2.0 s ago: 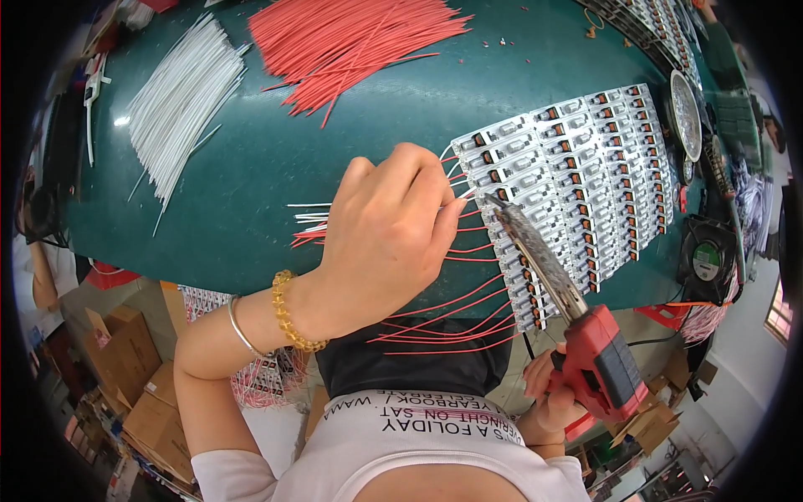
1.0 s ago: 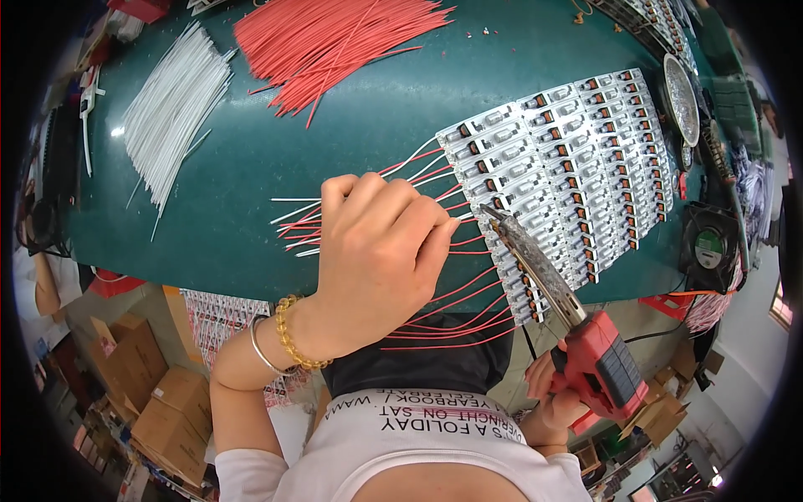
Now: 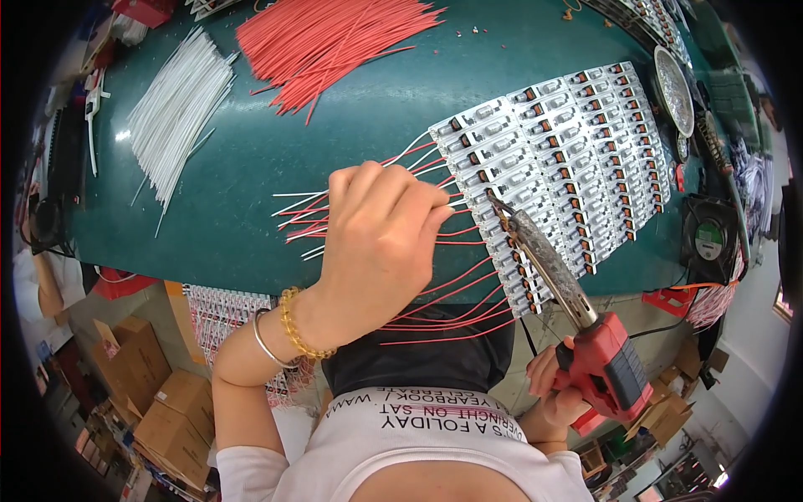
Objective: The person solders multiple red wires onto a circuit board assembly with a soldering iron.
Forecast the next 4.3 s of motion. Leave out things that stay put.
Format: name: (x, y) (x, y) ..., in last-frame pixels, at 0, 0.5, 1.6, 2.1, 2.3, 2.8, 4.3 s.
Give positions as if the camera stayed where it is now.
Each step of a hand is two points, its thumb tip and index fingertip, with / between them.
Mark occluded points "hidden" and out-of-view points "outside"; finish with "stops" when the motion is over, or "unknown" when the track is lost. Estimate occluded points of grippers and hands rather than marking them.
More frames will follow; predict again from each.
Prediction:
red soldering gun: (600, 348) (585, 350) (611, 318) (608, 317) (608, 316) (610, 307) (581, 358)
small bunch of white wires: hidden hidden hidden hidden hidden (181, 157) (325, 250)
left hand: (437, 211)/(433, 213) (441, 230)/(440, 228) (205, 149)/(190, 121) (209, 125)/(202, 124) (212, 113)/(207, 107) (183, 88)/(182, 88) (445, 237)/(447, 237)
right hand: (568, 410)/(565, 318) (558, 404)/(547, 361) (592, 370)/(587, 308) (586, 362)/(581, 305) (586, 361)/(584, 304) (591, 352)/(585, 299) (544, 412)/(543, 365)

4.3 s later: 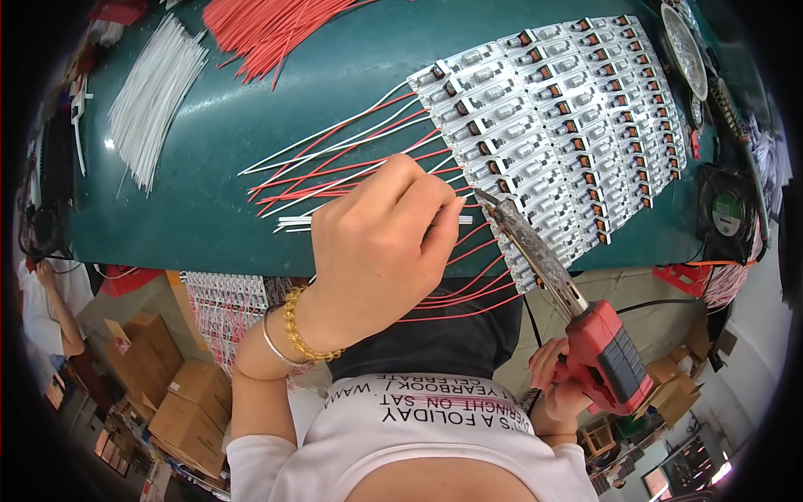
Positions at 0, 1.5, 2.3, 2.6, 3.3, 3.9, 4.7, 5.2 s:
red soldering gun: (593, 339) (602, 349) (608, 353) (602, 359) (602, 364) (597, 368) (604, 373) (596, 378)
small bunch of white wires: (304, 223) (317, 235) (322, 234) (331, 251) (332, 250) (344, 249) (346, 249) (353, 258)
left hand: (437, 203)/(439, 203) (455, 216)/(443, 218) (463, 227)/(452, 227) (466, 240)/(454, 239) (466, 231)/(454, 231) (465, 248)/(462, 248) (473, 247)/(463, 250) (481, 270)/(479, 272)
right hand: (553, 398)/(552, 344) (580, 413)/(568, 324) (582, 413)/(576, 318) (584, 424)/(578, 329) (572, 424)/(571, 339) (574, 427)/(567, 344) (575, 428)/(575, 340) (571, 429)/(567, 350)

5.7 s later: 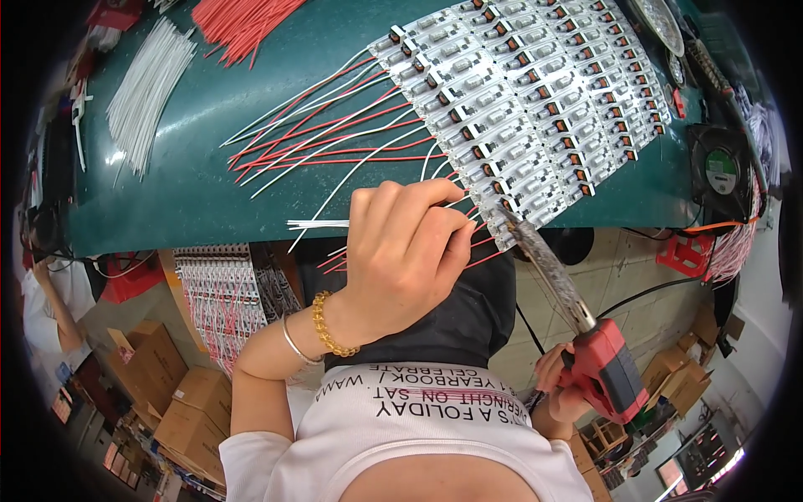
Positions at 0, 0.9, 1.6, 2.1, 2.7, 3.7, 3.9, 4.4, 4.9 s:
red soldering gun: (597, 353) (621, 321) (617, 353) (589, 355) (595, 362) (599, 367) (615, 360) (639, 284) (635, 253)
small bunch of white wires: (329, 225) hidden (295, 222) (331, 235) (331, 235) (346, 245) (345, 242) hidden hidden
left hand: (455, 224)/(456, 223) (172, 68)/(167, 67) (433, 251)/(430, 254) (452, 244)/(453, 251) (454, 243)/(452, 248) (466, 255)/(472, 252) (467, 255)/(474, 250) (259, 54)/(242, 26) (171, 79)/(166, 82)
right hand: (567, 411)/(555, 374) (598, 381)/(591, 288) (592, 407)/(586, 320) (561, 404)/(546, 387) (571, 414)/(552, 389) (569, 414)/(557, 384) (589, 412)/(586, 321) (619, 340)/(610, 261) (617, 305)/(606, 240)

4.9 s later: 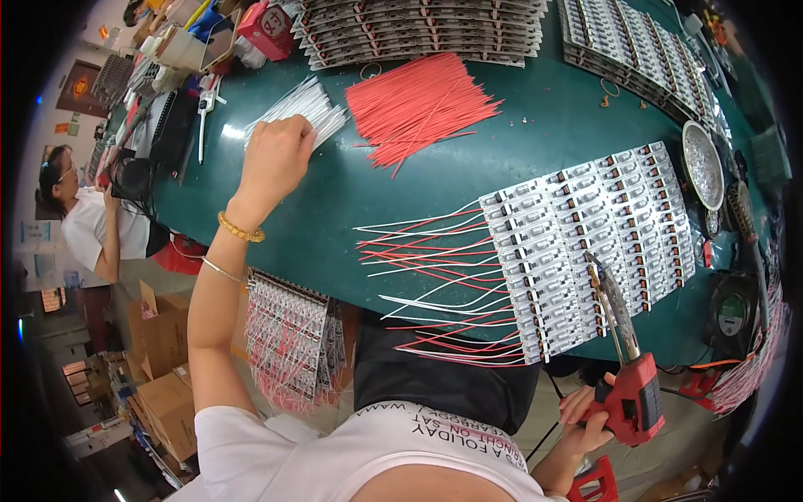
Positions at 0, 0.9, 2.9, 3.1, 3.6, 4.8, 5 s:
red soldering gun: (631, 380) (634, 384) (642, 375) (663, 341) (635, 298) (640, 327) (631, 324)
bunch of white wires: hidden hidden (441, 176) (487, 193) (472, 187) (480, 192) (479, 192)
left hand: (310, 137)/(305, 137) (307, 148)/(308, 141) (458, 161)/(450, 162) (519, 183)/(507, 179) (527, 187)/(514, 185) (526, 196)/(517, 192) (525, 196)/(518, 193)
right hand: (605, 418)/(612, 367) (605, 420)/(613, 370) (599, 387)/(603, 382) (629, 388)/(631, 343) (625, 350)/(616, 308) (610, 380)/(614, 321) (612, 379)/(609, 325)

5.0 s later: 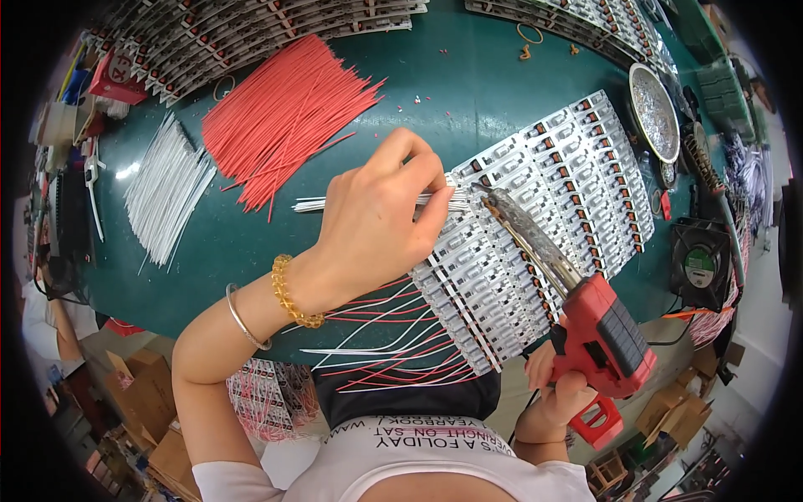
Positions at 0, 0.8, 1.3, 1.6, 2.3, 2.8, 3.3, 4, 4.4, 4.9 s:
red soldering gun: (590, 315) (583, 324) (593, 331) (580, 324) (592, 334) (591, 341) (595, 339) (601, 343) (603, 340) (589, 337)
bunch of white wires: (379, 202) (382, 199) (329, 217) (328, 215) (327, 215) (333, 227) (330, 227) (328, 235) (330, 232) (336, 234)
left hand: (437, 193)/(428, 192) (437, 192)/(430, 191) (452, 210)/(444, 208) (449, 209)/(444, 210) (451, 210)/(444, 207) (457, 219)/(453, 218) (448, 214)/(450, 212) (451, 219)/(444, 216) (457, 226)/(453, 221) (462, 226)/(455, 225)
right hand: (575, 387)/(564, 310) (561, 388)/(552, 316) (579, 399)/(566, 320) (563, 392)/(563, 328) (569, 401)/(567, 326) (575, 409)/(570, 329) (580, 403)/(572, 327) (582, 407)/(573, 323) (585, 403)/(573, 322) (573, 400)/(561, 332)

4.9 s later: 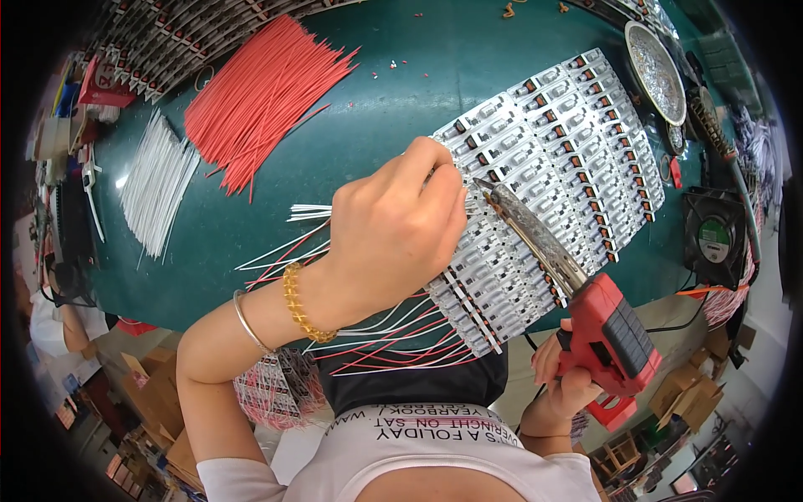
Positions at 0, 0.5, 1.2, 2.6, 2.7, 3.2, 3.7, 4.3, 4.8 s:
red soldering gun: (597, 315) (600, 325) (615, 335) (591, 328) (586, 332) (598, 341) (595, 344) (594, 348) (603, 352)
bunch of white wires: (317, 211) (319, 211) (319, 219) (327, 226) (326, 226) (326, 220) (334, 235) (335, 234) (343, 241)
left hand: (451, 196)/(442, 194) (449, 192)/(442, 197) (452, 202)/(443, 198) (458, 211)/(450, 201) (458, 208)/(449, 201) (455, 205)/(451, 200) (460, 221)/(459, 222) (464, 222)/(457, 219) (462, 238)/(465, 233)
right hand: (579, 384)/(567, 309) (577, 395)/(576, 314) (593, 407)/(581, 309) (568, 390)/(569, 323) (543, 384)/(571, 327) (574, 404)/(573, 315) (576, 410)/(570, 329) (572, 410)/(569, 326) (577, 414)/(576, 333)

